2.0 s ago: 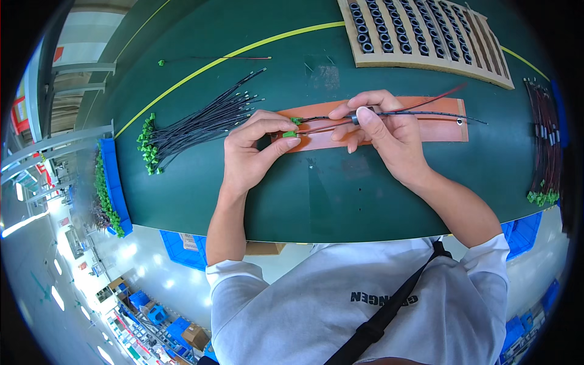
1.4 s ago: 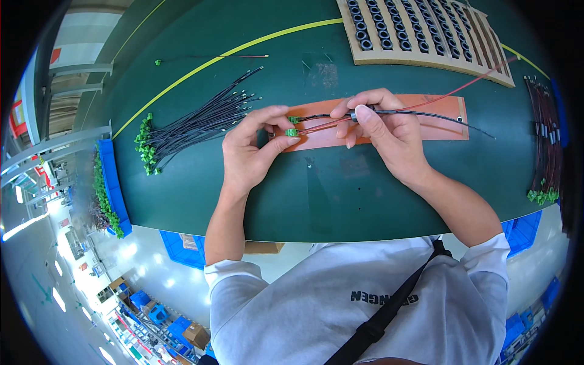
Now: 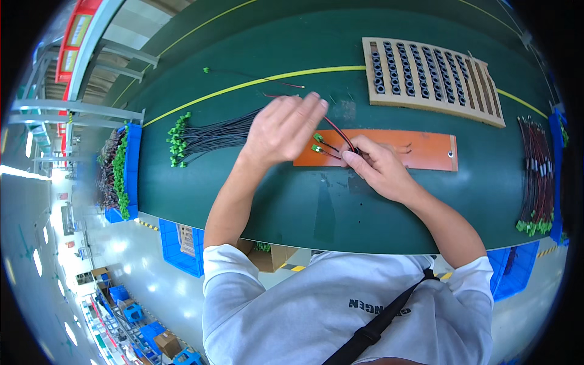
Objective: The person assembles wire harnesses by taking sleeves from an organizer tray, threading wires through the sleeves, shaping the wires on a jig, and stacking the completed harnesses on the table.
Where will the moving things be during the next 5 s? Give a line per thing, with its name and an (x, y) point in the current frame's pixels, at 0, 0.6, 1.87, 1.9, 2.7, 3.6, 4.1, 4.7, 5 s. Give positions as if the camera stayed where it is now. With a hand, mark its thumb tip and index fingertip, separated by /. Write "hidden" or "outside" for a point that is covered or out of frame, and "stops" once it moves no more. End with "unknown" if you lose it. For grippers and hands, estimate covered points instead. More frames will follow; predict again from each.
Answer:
red and black wire harness with sleeve: (349, 148) (351, 131) (355, 138) (356, 137) (385, 148) (386, 150) (375, 156) (372, 151) (374, 150)
left hand: (306, 118)/(320, 101) (279, 118)/(278, 112) (344, 150)/(343, 147) (346, 148)/(345, 145) (394, 151)/(394, 150) (396, 147)/(396, 151) (392, 134)/(394, 141) (365, 159)/(366, 150) (369, 155)/(365, 141)
right hand: (346, 154)/(346, 154) (349, 144)/(349, 142) (364, 128)/(354, 131) (366, 127)/(356, 130) (423, 138)/(417, 136) (418, 144)/(416, 149) (418, 143)/(421, 149) (418, 148)/(426, 155) (416, 150)/(425, 156)

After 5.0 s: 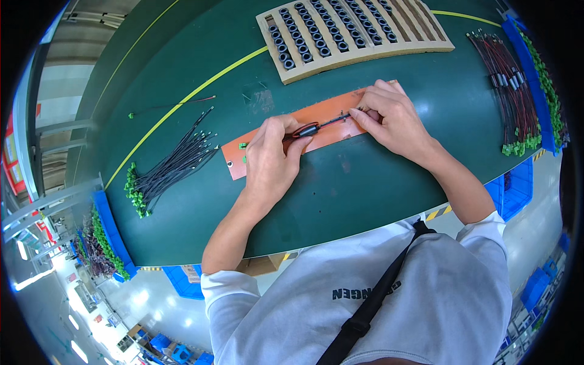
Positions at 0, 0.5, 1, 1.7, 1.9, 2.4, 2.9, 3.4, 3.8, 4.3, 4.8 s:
red and black wire harness with sleeve: (308, 130) (331, 121) (338, 121) (338, 125) (335, 127) (345, 113) (323, 119) (332, 121) stops
left hand: (305, 137)/(293, 126) (328, 125)/(318, 112) (352, 104)/(353, 95) (372, 102)/(369, 109) (372, 110)/(366, 117) (335, 118)/(334, 101) (332, 130)/(330, 114) (328, 126)/(331, 103) (331, 132)/(327, 115) (333, 131)/(333, 114) (330, 128)/(330, 111)
right hand: (356, 112)/(368, 115) (375, 101)/(388, 106) (383, 99)/(398, 108) (376, 90)/(391, 101) (380, 93)/(394, 104) (382, 86)/(395, 97) (383, 87)/(396, 98) (378, 92)/(395, 97) (378, 90)/(394, 101) stops

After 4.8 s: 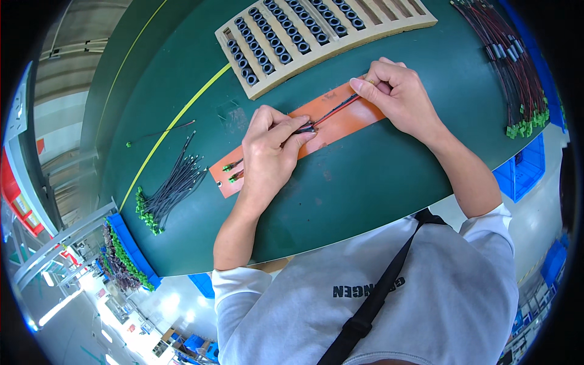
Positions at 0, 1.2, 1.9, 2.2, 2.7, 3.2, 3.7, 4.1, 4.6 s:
red and black wire harness with sleeve: (307, 128) (309, 125) (305, 124) (304, 125) (298, 128) (300, 125) (310, 141) (300, 121) (293, 129)
left hand: (308, 135)/(305, 118) (302, 157)/(305, 133) (307, 131)/(304, 113) (311, 130)/(308, 118) (305, 134)/(300, 118) (304, 131)/(300, 114) (318, 148)/(313, 132) (308, 128)/(302, 112) (293, 136)/(295, 115)
right hand: (353, 83)/(376, 92) (357, 85)/(381, 91) (357, 86)/(377, 92) (356, 84)/(376, 90) (354, 78)/(373, 88) (358, 76)/(379, 90) (366, 95)/(391, 106) (364, 81)/(384, 95) (354, 75)/(371, 84)

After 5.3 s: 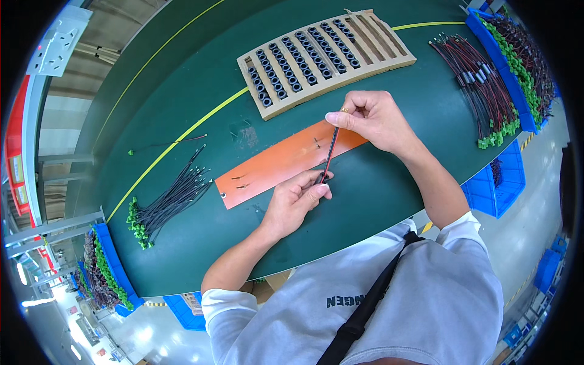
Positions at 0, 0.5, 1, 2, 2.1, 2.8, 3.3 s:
red and black wire harness with sleeve: (323, 177) (329, 182) (328, 180) (289, 188) (301, 197) (481, 71) (483, 59)
left hand: (325, 186)/(330, 177) (335, 192)/(339, 179) (334, 189)/(335, 173) (311, 194)/(298, 172) (320, 211)/(311, 181) (342, 209)/(345, 194) unknown
right hand: (331, 116)/(354, 124) (331, 118)/(352, 124) (324, 125)/(325, 137) (315, 194)/(291, 152) (316, 218)/(290, 174) (491, 70)/(493, 63) (535, 181)/(543, 160)

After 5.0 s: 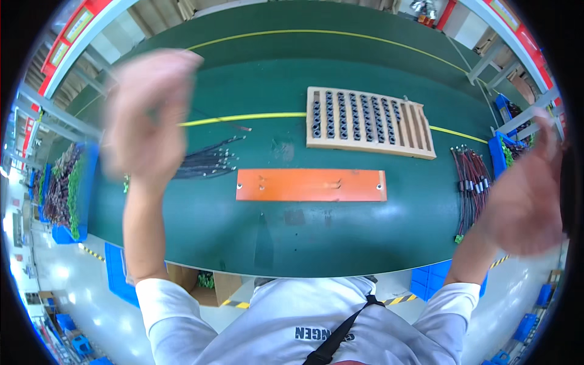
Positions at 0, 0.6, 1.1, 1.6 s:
wire pair with green connectors: (214, 121) (214, 121) (146, 148) (145, 149)
left hand: (174, 98)/(169, 77) (194, 131)/(195, 129) (175, 168)/(176, 166) (174, 160)/(174, 158)

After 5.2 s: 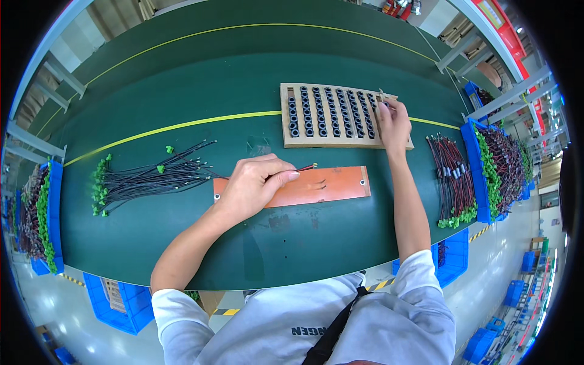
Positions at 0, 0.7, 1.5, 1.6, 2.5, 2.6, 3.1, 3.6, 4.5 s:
wire pair with green connectors: (245, 179) (249, 183) (299, 177) (302, 175) (288, 177) (290, 179) (295, 183) (296, 182) (297, 178)
dark cylindrical sleeve: (384, 106) (323, 166) (311, 173) (328, 169) (268, 181) stops
left hand: (293, 175)/(291, 171) (296, 179)/(298, 176) (293, 182)/(288, 183) (288, 183)/(281, 184) (222, 193)/(226, 181) (223, 194)/(228, 184) (225, 197)/(230, 185) (226, 195)/(229, 188) (230, 201)/(231, 190)
right hand: (376, 107)/(380, 101) (336, 162)/(323, 159) (319, 173)/(306, 166) (336, 168)/(322, 162) (271, 179)/(259, 175) (271, 180)/(259, 176) (274, 184)/(263, 179) (275, 182)/(264, 178) (275, 179)/(264, 179)

